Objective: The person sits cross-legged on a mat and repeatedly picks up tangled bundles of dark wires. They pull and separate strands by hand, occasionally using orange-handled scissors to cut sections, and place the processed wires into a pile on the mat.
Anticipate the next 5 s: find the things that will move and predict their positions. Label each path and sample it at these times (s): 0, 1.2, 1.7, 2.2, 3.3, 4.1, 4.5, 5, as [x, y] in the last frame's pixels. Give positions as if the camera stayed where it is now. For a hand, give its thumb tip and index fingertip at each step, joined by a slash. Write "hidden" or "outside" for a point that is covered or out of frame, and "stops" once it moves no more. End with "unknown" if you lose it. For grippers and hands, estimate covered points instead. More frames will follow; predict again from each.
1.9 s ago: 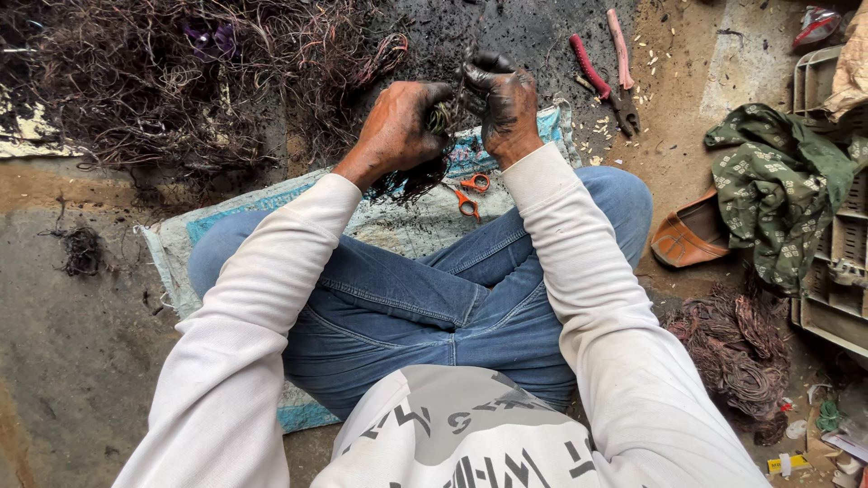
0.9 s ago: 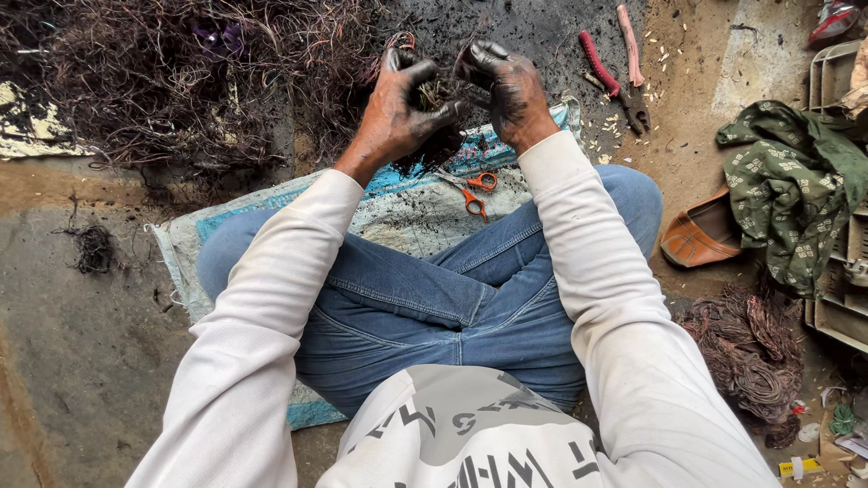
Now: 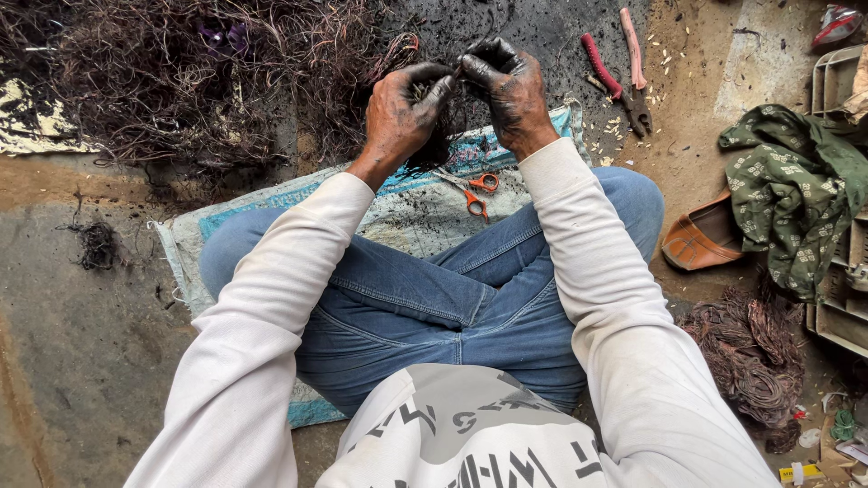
right hand: [471, 63]/[472, 55] [468, 67]/[470, 59] [474, 65]/[479, 54] [488, 54]/[490, 45] [465, 72]/[465, 71] [465, 73]/[464, 70] [476, 63]/[476, 54] [486, 55]/[482, 47]

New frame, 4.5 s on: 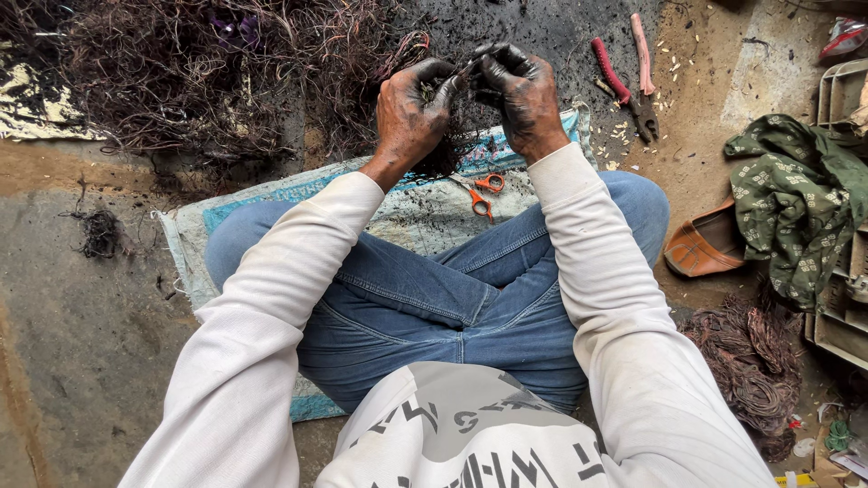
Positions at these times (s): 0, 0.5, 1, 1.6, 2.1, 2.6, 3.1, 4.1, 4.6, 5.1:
left hand: [454, 79]/[453, 74] [459, 89]/[459, 78] [461, 93]/[457, 88] [460, 97]/[458, 86] [464, 110]/[467, 103] [454, 108]/[458, 105] [456, 93]/[456, 87] [462, 82]/[456, 74] [459, 76]/[454, 70] [464, 85]/[463, 71]
right hand: [487, 63]/[488, 54] [497, 54]/[494, 47] [525, 35]/[522, 35] [495, 59]/[495, 50] [515, 51]/[509, 38] [561, 21]/[554, 32] [499, 74]/[492, 62] [486, 73]/[482, 69] stops

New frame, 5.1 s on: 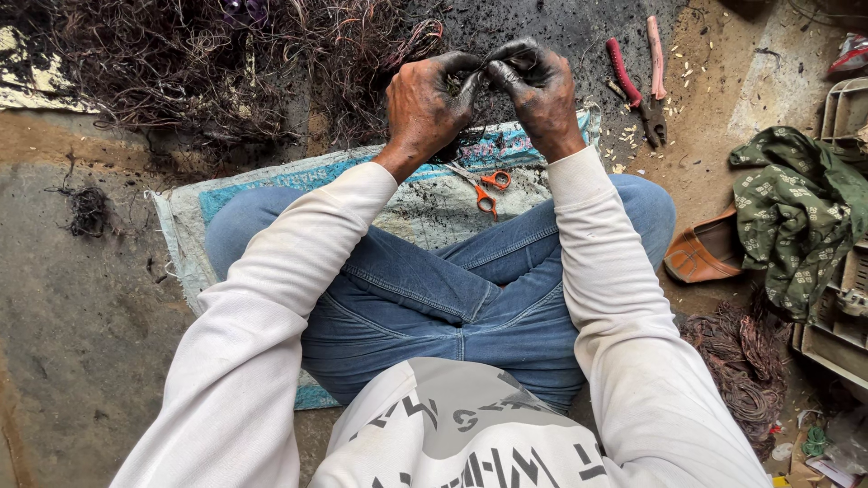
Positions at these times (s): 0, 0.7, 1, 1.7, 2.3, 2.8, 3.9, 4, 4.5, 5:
tangled bundle of dark wires: [458, 111] [459, 112] [460, 109] [460, 113] [458, 117] [459, 128] [447, 122] [445, 122] [441, 121] [451, 100]
left hand: [475, 78]/[475, 63] [476, 72]/[472, 60] [470, 69]/[469, 62] [474, 71]/[472, 60] [474, 78]/[472, 68] [475, 93]/[483, 89] [476, 89]/[470, 78] [475, 89]/[468, 74] [464, 89]/[462, 81] [480, 85]/[476, 47]
right hand: [492, 67]/[492, 62] [488, 67]/[492, 61] [485, 73]/[489, 78] [505, 57]/[503, 61] [492, 68]/[492, 66] [516, 48]/[522, 43] [528, 48]/[527, 40] [531, 47]/[528, 43] [573, 24]/[562, 13] [548, 27]/[500, 29]

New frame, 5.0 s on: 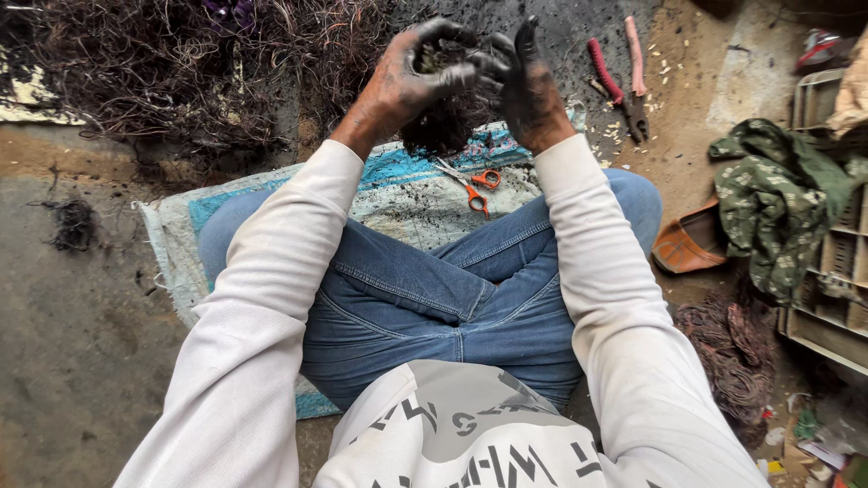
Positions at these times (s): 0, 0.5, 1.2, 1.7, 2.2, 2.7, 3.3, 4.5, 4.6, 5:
tangled bundle of dark wires: [442, 95] [442, 58] outside [445, 23] [469, 32] [478, 52] [469, 80] [464, 67] stops
left hand: [471, 80]/[465, 44] [436, 42]/outside [414, 4]/outside outside [433, 19]/outside [466, 61]/[438, 12] [489, 115]/[472, 59] [457, 90]/[442, 41] [458, 87]/[443, 38] [454, 93]/[421, 41]
right hand: [533, 24]/[486, 29] [470, 30]/[450, 3] [405, 126]/[393, 86] [487, 10]/outside [489, 42]/[481, 27] outside [485, 43]/outside [504, 45]/[514, 28] [512, 42]/[518, 29] [524, 28]/[519, 19]

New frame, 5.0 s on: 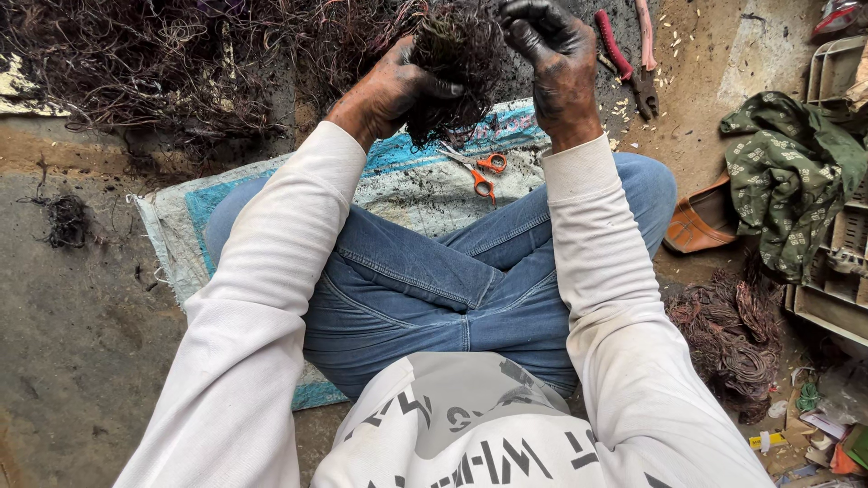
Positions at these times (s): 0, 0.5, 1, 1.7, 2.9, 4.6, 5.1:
tangled bundle of dark wires: [456, 65] [454, 67] [464, 68] [460, 68] [443, 20] hidden hidden
left hand: [449, 93]/[415, 39] [458, 92]/[446, 46] [462, 102]/[430, 35] [458, 83]/[438, 25] [408, 16]/outside unknown
right hand: [517, 29]/[512, 19] [480, 64]/[490, 26] [517, 40]/[523, 30] [482, 68]/[487, 23] [500, 86]/[499, 79] [589, 10]/outside [476, 29]/[459, 11]

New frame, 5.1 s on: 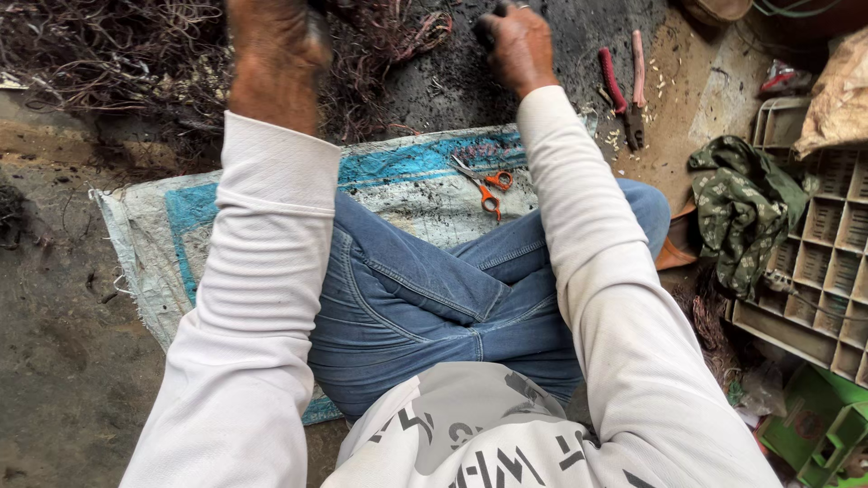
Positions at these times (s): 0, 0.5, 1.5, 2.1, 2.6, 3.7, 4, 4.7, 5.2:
tangled bundle of dark wires: hidden outside outside outside outside outside [470, 2] [475, 12] [466, 31]
right hand: [493, 39]/[481, 20] outside [511, 10]/outside outside outside outside outside [541, 10]/outside [481, 46]/[456, 7]

